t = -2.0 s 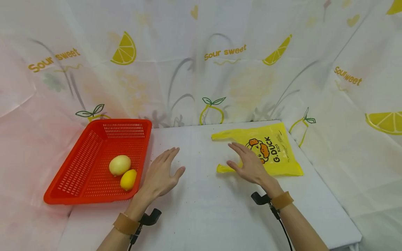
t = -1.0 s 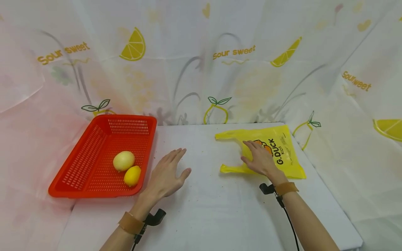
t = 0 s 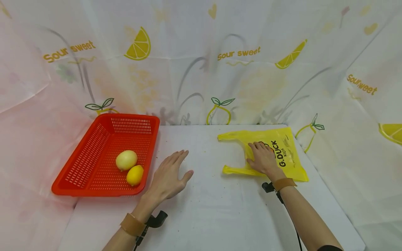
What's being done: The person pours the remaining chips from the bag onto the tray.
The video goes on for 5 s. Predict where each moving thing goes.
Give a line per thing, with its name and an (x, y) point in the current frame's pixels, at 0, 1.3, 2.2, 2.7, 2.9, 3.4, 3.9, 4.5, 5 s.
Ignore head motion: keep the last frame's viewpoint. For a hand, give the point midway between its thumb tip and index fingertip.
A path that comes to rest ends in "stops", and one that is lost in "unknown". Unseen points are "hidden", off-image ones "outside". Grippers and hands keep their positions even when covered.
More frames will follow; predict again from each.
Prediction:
yellow plastic bag: (272, 153) (272, 152) (261, 151) (252, 152) (250, 154) (244, 157) (240, 161) stops
right hand: (245, 151) (256, 148) (252, 147) (245, 147) (243, 148) (239, 150) (238, 154) stops

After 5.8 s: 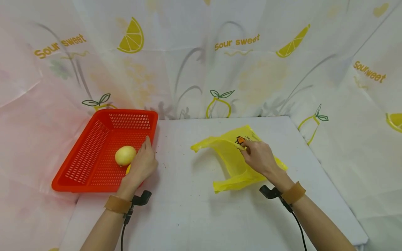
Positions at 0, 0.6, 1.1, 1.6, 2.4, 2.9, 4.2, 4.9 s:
red plastic basket: (109, 151) (114, 149) (118, 151) (124, 154) (134, 156) stops
pale yellow round fruit: (125, 155) (125, 155) (125, 155) (125, 155) (125, 155) (125, 155) (125, 155) (143, 160)
left hand: (147, 146) (151, 150) (154, 158) (154, 172) (156, 178) (152, 173) (144, 153) (146, 162)

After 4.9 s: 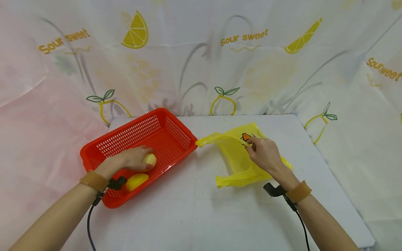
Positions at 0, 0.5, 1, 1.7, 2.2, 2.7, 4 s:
pale yellow round fruit: (148, 161) (150, 160) (149, 158) (147, 146) (152, 137) (170, 142) (232, 151)
left hand: (150, 160) (154, 161) (152, 160) (152, 149) (159, 140) (177, 146) (236, 154)

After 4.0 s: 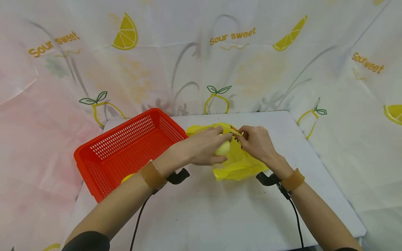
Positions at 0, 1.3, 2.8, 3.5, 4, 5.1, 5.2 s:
yellow plastic bag: (236, 155) (233, 154) (227, 153) stops
yellow lemon: (128, 179) (128, 179) (128, 179) (128, 179) (129, 179) (128, 171) (129, 168)
left hand: (226, 150) (220, 141) (142, 142) (137, 165) (135, 179) (134, 172) (135, 170)

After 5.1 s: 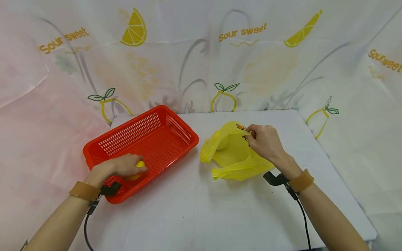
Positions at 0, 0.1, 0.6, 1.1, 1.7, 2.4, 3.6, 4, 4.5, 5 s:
yellow plastic bag: (236, 152) (236, 152) (235, 152) (235, 152) (236, 152) (241, 154) (242, 154) (243, 154) (244, 154) (240, 152)
yellow lemon: (137, 169) (138, 166) (145, 153) (158, 150) (190, 147) (229, 147) (241, 149) hidden hidden hidden
left hand: (142, 170) (142, 167) (149, 157) (162, 155) (194, 151) (231, 152) (240, 148) (239, 150) (236, 150) (220, 144)

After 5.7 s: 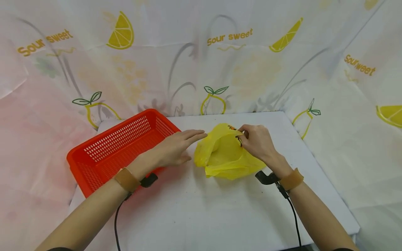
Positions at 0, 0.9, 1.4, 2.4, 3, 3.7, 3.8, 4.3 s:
yellow plastic bag: (229, 153) (232, 152) (232, 155) (236, 153) (237, 152) (234, 146) (232, 147) (230, 146)
left hand: (195, 147) (210, 158) (207, 153) (204, 150) (203, 148) (205, 143) (205, 142) (210, 140)
right hand: (235, 134) (237, 134) (233, 139) (209, 171) (214, 201) (224, 172) (227, 166) (242, 146)

